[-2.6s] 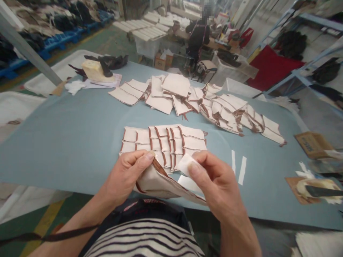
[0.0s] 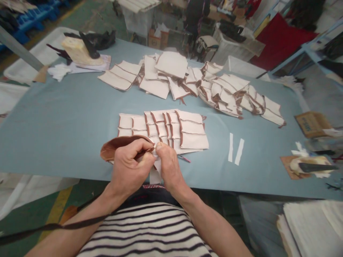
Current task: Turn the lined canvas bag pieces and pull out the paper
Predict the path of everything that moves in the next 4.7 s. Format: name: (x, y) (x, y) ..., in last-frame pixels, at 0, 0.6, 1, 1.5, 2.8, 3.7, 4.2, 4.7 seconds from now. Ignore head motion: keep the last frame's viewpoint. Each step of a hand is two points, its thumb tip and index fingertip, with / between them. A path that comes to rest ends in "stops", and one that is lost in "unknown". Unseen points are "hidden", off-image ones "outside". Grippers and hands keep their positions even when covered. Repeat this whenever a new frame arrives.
cream canvas bag piece with brown lining: (129, 146) (140, 172) (148, 166) (168, 198) (156, 199) (157, 201) (155, 199) (159, 229)
white paper strip: (156, 166) (156, 186) (143, 175) (154, 201) (137, 199) (140, 200) (144, 211) (139, 234)
left hand: (148, 154)/(152, 157) (149, 159)/(147, 160) (144, 151)/(137, 155) (159, 174)/(148, 182) (136, 170)/(139, 172) unknown
right hand: (156, 145)/(161, 157) (145, 161)/(157, 166) (149, 190)/(154, 195) (163, 213)/(168, 157) (151, 171)/(155, 175) (157, 181)/(152, 185) (159, 184)/(155, 192) (139, 209)/(154, 197)

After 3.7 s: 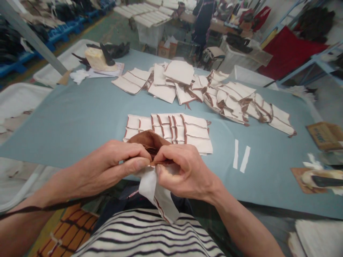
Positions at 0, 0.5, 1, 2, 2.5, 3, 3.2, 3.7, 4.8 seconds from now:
cream canvas bag piece with brown lining: (162, 187) (160, 185) (163, 204) (168, 228) (155, 197) (150, 199) (159, 199) (171, 190) (10, 194)
white paper strip: (147, 184) (150, 194) (147, 207) (155, 227) (177, 218) (173, 220) (188, 216) (199, 205) (93, 173)
right hand: (163, 169)/(158, 173) (165, 172)/(161, 179) (148, 184)/(160, 183) (154, 191)/(166, 195) (174, 186)/(189, 193) (180, 186)/(193, 202) (188, 180)/(205, 201) (205, 168)/(215, 188) unknown

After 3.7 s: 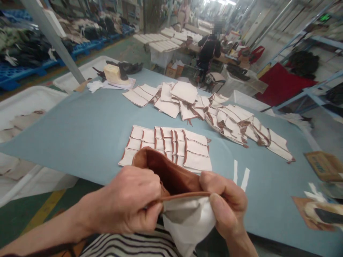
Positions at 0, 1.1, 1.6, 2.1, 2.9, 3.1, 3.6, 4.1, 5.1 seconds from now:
cream canvas bag piece with brown lining: (180, 203) (51, 192) (12, 138) (1, 123) hidden hidden hidden hidden hidden
white paper strip: (201, 223) (107, 181) hidden hidden hidden hidden hidden hidden hidden
cream canvas bag piece with brown lining: (134, 143) (134, 143) (134, 143) (134, 143) (135, 144) (127, 135) (133, 149) (157, 172) (159, 193)
left hand: (157, 195)/(147, 214) (97, 201)/(99, 179) unknown

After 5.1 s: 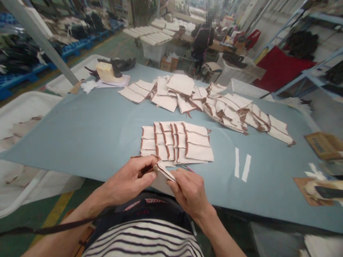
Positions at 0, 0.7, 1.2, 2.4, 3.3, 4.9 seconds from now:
cream canvas bag piece with brown lining: (162, 180) (183, 168) (182, 178) (167, 159) (180, 163) hidden
left hand: (156, 172)/(157, 179) (161, 165)/(163, 176) (162, 168)/(159, 180) (157, 157)/(147, 169) (161, 151)/(151, 170) unknown
right hand: (170, 179)/(167, 179) (162, 166)/(171, 168) (161, 167)/(168, 172) (156, 166)/(158, 167) (163, 158)/(162, 151) (237, 148)/(241, 149)

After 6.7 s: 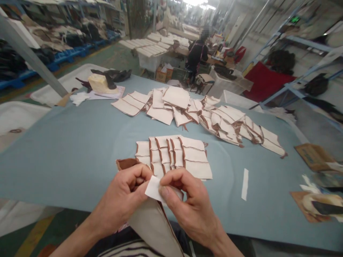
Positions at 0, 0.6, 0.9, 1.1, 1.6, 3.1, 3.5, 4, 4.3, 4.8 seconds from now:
cream canvas bag piece with brown lining: (151, 218) (160, 222) (163, 224) (163, 223) (159, 210) (154, 203) (155, 211) (149, 225) (149, 237) (148, 256)
white paper strip: (157, 189) (166, 196) (176, 209) (174, 210) (172, 207) (163, 196) (161, 211) (156, 220) (161, 225) outside
left hand: (161, 184)/(150, 193) (168, 189)/(161, 202) (164, 195)/(160, 211) (162, 197)/(154, 216) (157, 195)/(160, 208) (156, 190)/(156, 195) (156, 194)/(158, 199) (157, 201)/(152, 206) (152, 205)/(155, 211) (144, 234)/(151, 243)
right hand: (160, 187)/(159, 187) (168, 197)/(162, 199) (182, 208)/(175, 216) (181, 207)/(174, 217) (164, 199)/(167, 207) (159, 187)/(165, 195) (160, 185)/(164, 198) (156, 192)/(164, 211) (172, 187)/(173, 193) (149, 235)/(173, 229)

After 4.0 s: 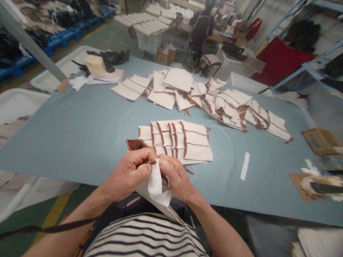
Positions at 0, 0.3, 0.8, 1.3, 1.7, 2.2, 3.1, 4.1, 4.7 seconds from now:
cream canvas bag piece with brown lining: (149, 187) (149, 196) (147, 207) (142, 211) (152, 203) (148, 192) (156, 188) (170, 224) (163, 218)
white paper strip: (155, 184) (160, 188) (155, 217) (153, 210) (149, 204) (154, 197) (152, 200) (161, 244) outside
left hand: (156, 168)/(152, 173) (151, 171)/(154, 176) (144, 191)/(150, 199) (138, 181)/(149, 185) (141, 175)/(156, 179) (144, 170)/(153, 170) (154, 166)/(147, 179) (172, 207)/(139, 211) (157, 230)/outside
right hand: (155, 160)/(163, 178) (170, 156)/(172, 163) (148, 191)/(170, 188) (153, 182)/(158, 186) (149, 179)/(155, 181) (155, 173)/(159, 177) (161, 178)/(164, 182) (164, 208)/(169, 216) (159, 237)/(163, 236)

